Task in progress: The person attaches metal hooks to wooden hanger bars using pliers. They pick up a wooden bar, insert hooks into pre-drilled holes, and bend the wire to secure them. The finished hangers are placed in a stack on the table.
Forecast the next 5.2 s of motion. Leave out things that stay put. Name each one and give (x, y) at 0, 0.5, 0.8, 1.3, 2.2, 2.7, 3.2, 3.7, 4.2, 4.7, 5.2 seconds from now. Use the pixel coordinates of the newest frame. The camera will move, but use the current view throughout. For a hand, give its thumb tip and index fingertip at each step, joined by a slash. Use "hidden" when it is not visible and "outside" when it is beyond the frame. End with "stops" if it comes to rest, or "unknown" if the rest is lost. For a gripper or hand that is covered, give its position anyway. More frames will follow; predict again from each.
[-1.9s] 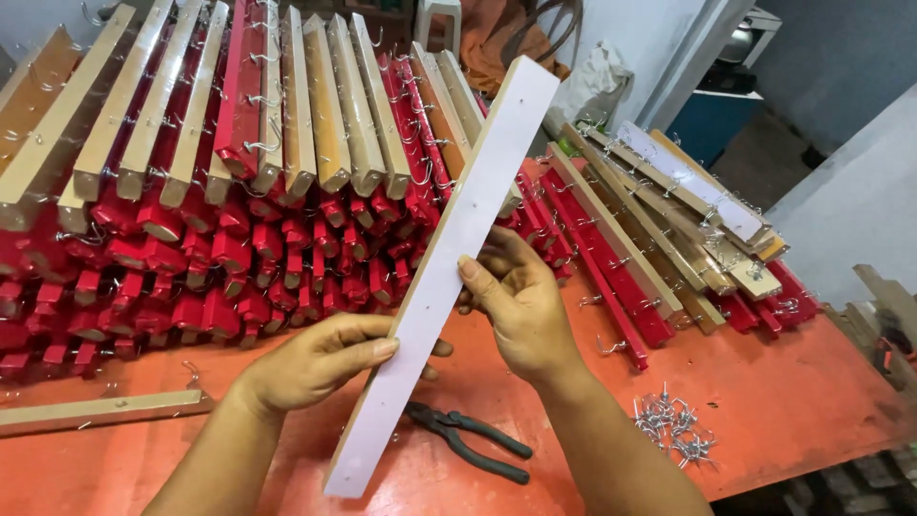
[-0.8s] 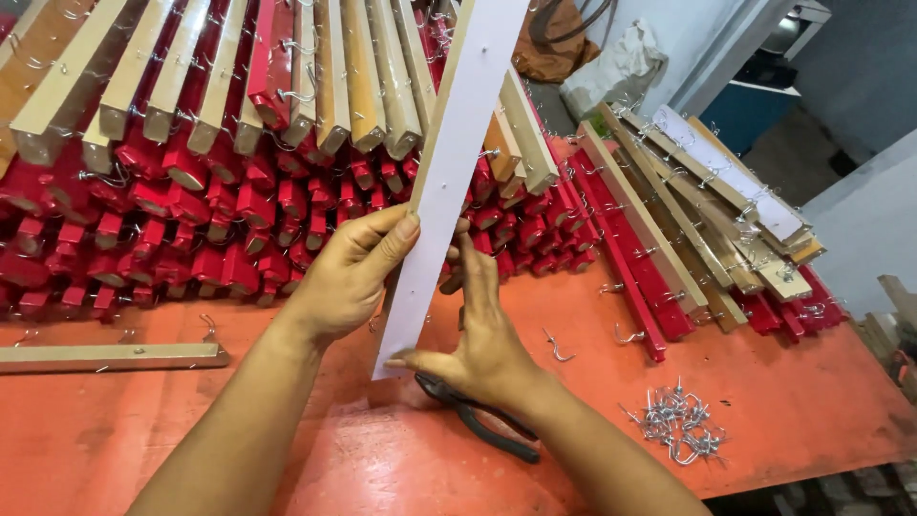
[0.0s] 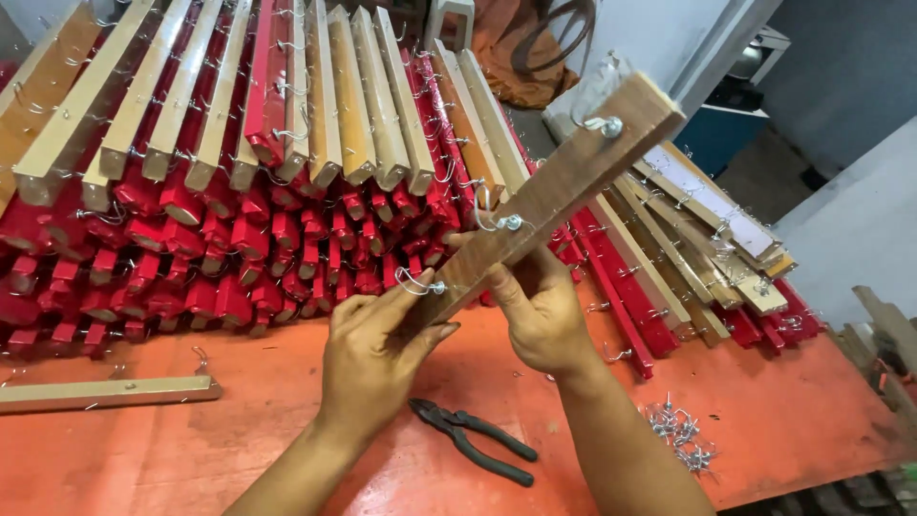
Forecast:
wooden bar with white face: (516, 229) (530, 263) (526, 283) (487, 348) (332, 408) (249, 457) (246, 454) (383, 448) (413, 486) (422, 456) (487, 352)
metal hook: (599, 126) (661, 181) (667, 228) (476, 358) (255, 428) (113, 504) (211, 384) (286, 292) (412, 287) (429, 264) (549, 215)
metal hook: (497, 219) (529, 254) (522, 283) hidden hidden hidden hidden (326, 447) (422, 384) (431, 336) (532, 273)
metal hook: (420, 284) (430, 306) (419, 322) hidden hidden hidden hidden outside (431, 515) (434, 456) (500, 344)
metal hook: hidden hidden hidden hidden hidden hidden hidden hidden outside outside (457, 452)
left hand: (452, 332)/(428, 281) (442, 345)/(423, 286) (413, 357)/(409, 295) (352, 396)/(390, 300) outside/(309, 373) outside/(199, 442) outside/(147, 354) (292, 312)/(335, 237) (403, 343)/(406, 298) (406, 312)/(405, 286) (447, 427)/(459, 397)
right hand: (489, 267)/(477, 223) (508, 297)/(499, 249) (500, 317)/(490, 261) (429, 368)/(427, 317) (353, 395)/(334, 340) (311, 429)/(298, 363) outside/(354, 454) (396, 467)/(374, 460) (434, 416)/(396, 433) (412, 425)/(405, 409) (497, 319)/(494, 321)

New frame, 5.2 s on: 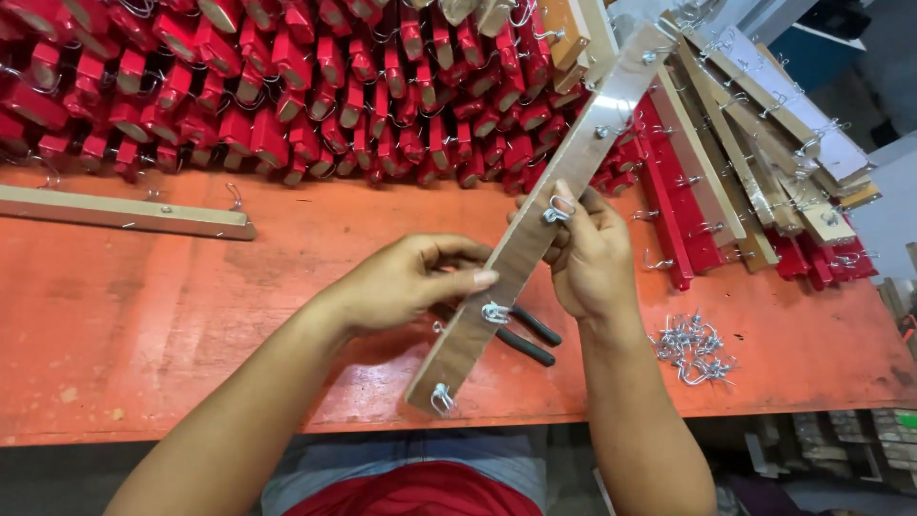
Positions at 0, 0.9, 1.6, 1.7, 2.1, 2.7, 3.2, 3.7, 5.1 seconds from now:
wooden bar with white face: (542, 218) (531, 208) (553, 240) (557, 237) (564, 181) (563, 185) (586, 173) (580, 172) (428, 259)
metal hook: (652, 57) (651, 48) (591, 27) (605, 18) hidden hidden hidden hidden (501, 70)
metal hook: (557, 211) (563, 208) (590, 244) (594, 242) hidden hidden hidden hidden (460, 281)
metal hook: (496, 312) (512, 305) (591, 359) (590, 357) hidden hidden hidden hidden (439, 366)
metal hook: (441, 397) (462, 385) (585, 453) (582, 448) hidden hidden hidden hidden (418, 439)
left hand: (493, 283)/(503, 261) (486, 267)/(493, 260) (554, 349)/(558, 318) (546, 344)/(544, 313) (550, 312)/(542, 265) (528, 294)/(537, 253) (527, 388)/(536, 210) (523, 302)/(532, 211) (416, 157)/(439, 203)
right hand: (558, 185)/(551, 189) (565, 176)/(536, 162) (578, 177)/(516, 164) (577, 177)/(520, 161) (591, 195)/(518, 203) (583, 197)/(541, 187) (631, 150)/(571, 161) (623, 157)/(566, 172) (447, 287)/(426, 265)

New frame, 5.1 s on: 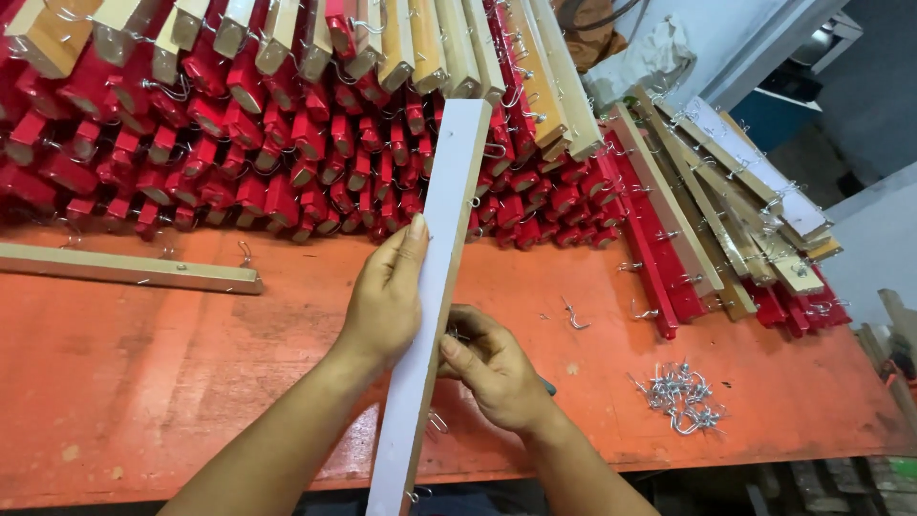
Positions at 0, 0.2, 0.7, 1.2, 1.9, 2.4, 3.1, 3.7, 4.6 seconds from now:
wooden bar with white face: (427, 315) (426, 316) (422, 323) (416, 319) (380, 301) (401, 333) (427, 347) (431, 344) (442, 347)
metal hook: (493, 151) (491, 152) (488, 157) (483, 140) (467, 125) (494, 171) (506, 203) (490, 207) (507, 213)
metal hook: hidden (469, 236) (470, 245) (465, 231) (440, 223) (463, 260) (474, 276) (472, 281) (484, 288)
metal hook: (457, 335) (452, 336) (459, 341) (475, 341) (466, 405) (479, 305) hidden hidden hidden
metal hook: (437, 420) (441, 428) (436, 449) (437, 439) (426, 422) (493, 277) hidden hidden hidden
metal hook: (417, 494) (418, 506) hidden hidden outside outside hidden hidden hidden
left hand: (418, 225)/(438, 265) (415, 222)/(446, 263) (412, 222)/(445, 276) (410, 207)/(439, 256) (380, 207)/(414, 238) (405, 225)/(424, 271) (429, 234)/(445, 286) (421, 262)/(439, 310) (436, 285)/(471, 311)
right hand: (445, 342)/(425, 320) (444, 347)/(426, 333) (458, 341)/(443, 344) (488, 339)/(470, 335) (438, 418)/(453, 429) (483, 294)/(487, 289) (460, 267)/(452, 292) (457, 284)/(466, 314) (473, 290)/(487, 324)

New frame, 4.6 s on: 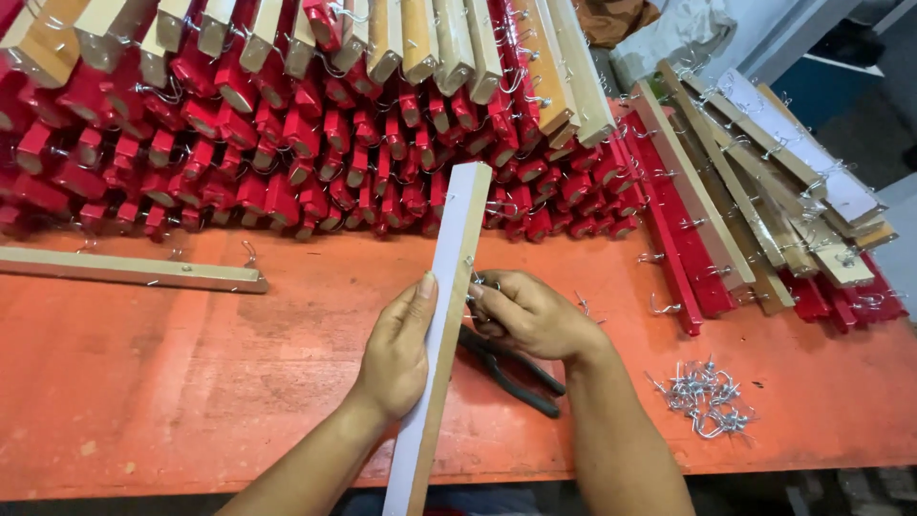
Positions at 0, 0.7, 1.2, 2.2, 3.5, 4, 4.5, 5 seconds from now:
wooden bar with white face: (434, 351) (372, 343) (381, 363) (407, 357) (281, 268) (242, 269) (241, 276) (195, 281)
metal hook: (502, 209) (407, 174) (465, 225) (484, 236) (407, 392) (409, 397) (410, 401) (412, 405)
metal hook: (480, 288) (506, 273) (443, 296) (453, 295) stops
metal hook: hidden hidden hidden hidden (361, 465) (368, 451) (368, 449) (372, 398)
left hand: (427, 287)/(466, 312) (341, 289)/(367, 330) (389, 278)/(410, 313) (416, 296)/(444, 323) (215, 164)/(288, 172) (128, 126)/(219, 169) (121, 108)/(206, 170) (115, 100)/(217, 142)
right hand: (470, 289)/(485, 325) (503, 258)/(512, 288) (433, 314)/(435, 282) (474, 234)/(462, 231) (387, 428)/(350, 403) (370, 455)/(366, 456) (373, 452)/(370, 457) (377, 394)/(380, 398)

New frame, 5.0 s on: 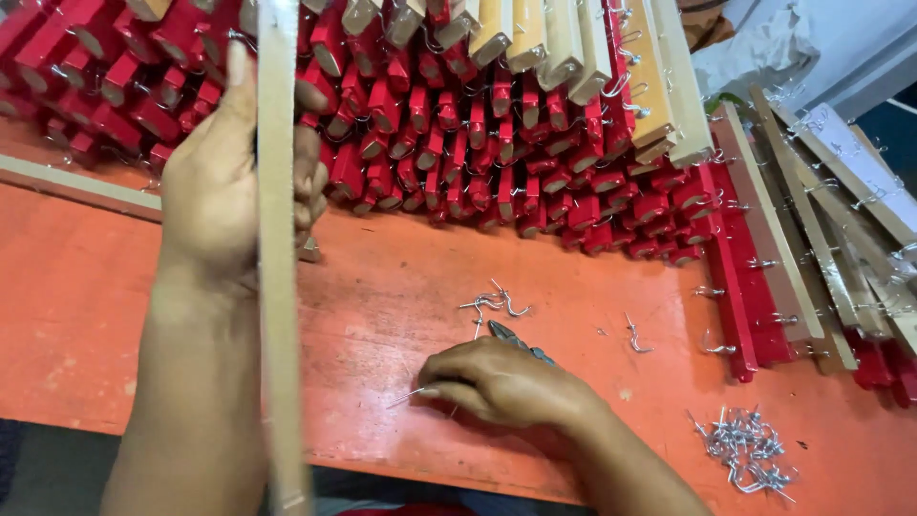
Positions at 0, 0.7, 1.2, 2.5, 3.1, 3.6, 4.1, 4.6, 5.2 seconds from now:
wooden bar with white face: (279, 251) (421, 347) (427, 351) (431, 354) (430, 355) (460, 357) (444, 332) (437, 325) (438, 323)
metal hook: (456, 407) (548, 322) (541, 318) (567, 342) (609, 310) (551, 300) (550, 292) (500, 311) (494, 296)
metal hook: (415, 393) (540, 262) (530, 259) (525, 281) (521, 274) (532, 286) (513, 229) (497, 198) (485, 197)
left hand: (237, 47)/(324, 107) (466, 321)/(465, 290) (467, 325)/(466, 299) (458, 345)/(459, 284) (461, 341)/(469, 288) (480, 355)/(488, 305) (476, 318)/(468, 301) (481, 303)/(471, 280) (419, 253)/(462, 306)
right hand: (424, 390)/(422, 393) (550, 265)/(540, 273) (540, 262)/(533, 270) (583, 278)/(544, 321) (614, 228)/(595, 273) (555, 227)/(516, 261) (599, 212)/(539, 234) (543, 246)/(501, 258) (509, 300)/(506, 293)

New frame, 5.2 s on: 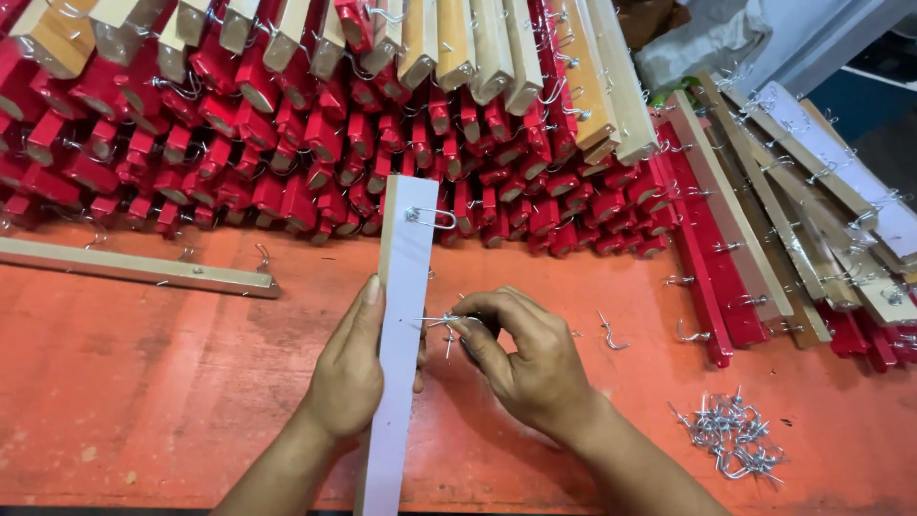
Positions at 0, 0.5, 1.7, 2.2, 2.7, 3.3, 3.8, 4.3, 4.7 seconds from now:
wooden bar with white face: (397, 351) (397, 356) (419, 357) (418, 357) (413, 366) (441, 353) (450, 354) (382, 331) (378, 322)
metal hook: (447, 320) (435, 328) (461, 338) (456, 336) (453, 341) (489, 331) (484, 329) (403, 263) (394, 250)
metal hook: hidden hidden hidden hidden hidden hidden hidden (472, 305) (499, 299)
metal hook: (431, 218) (439, 222) (474, 220) (475, 222) (469, 230) (519, 222) (528, 228) (403, 143) (392, 135)
left hand: (369, 283)/(421, 330) (378, 286)/(418, 338) (415, 288)/(445, 278) (415, 289)/(436, 264) (409, 297)/(435, 278) (439, 350)/(459, 356) (447, 353)/(465, 370) (351, 288)/(404, 300) (346, 273)/(403, 271)
right hand: (462, 321)/(459, 314) (449, 328)/(450, 318) (493, 251)/(432, 284) (491, 251)/(425, 297) (483, 257)/(440, 311) (542, 254)/(458, 269) (521, 251)/(466, 295) (471, 324)/(471, 299) (507, 305)/(494, 291)

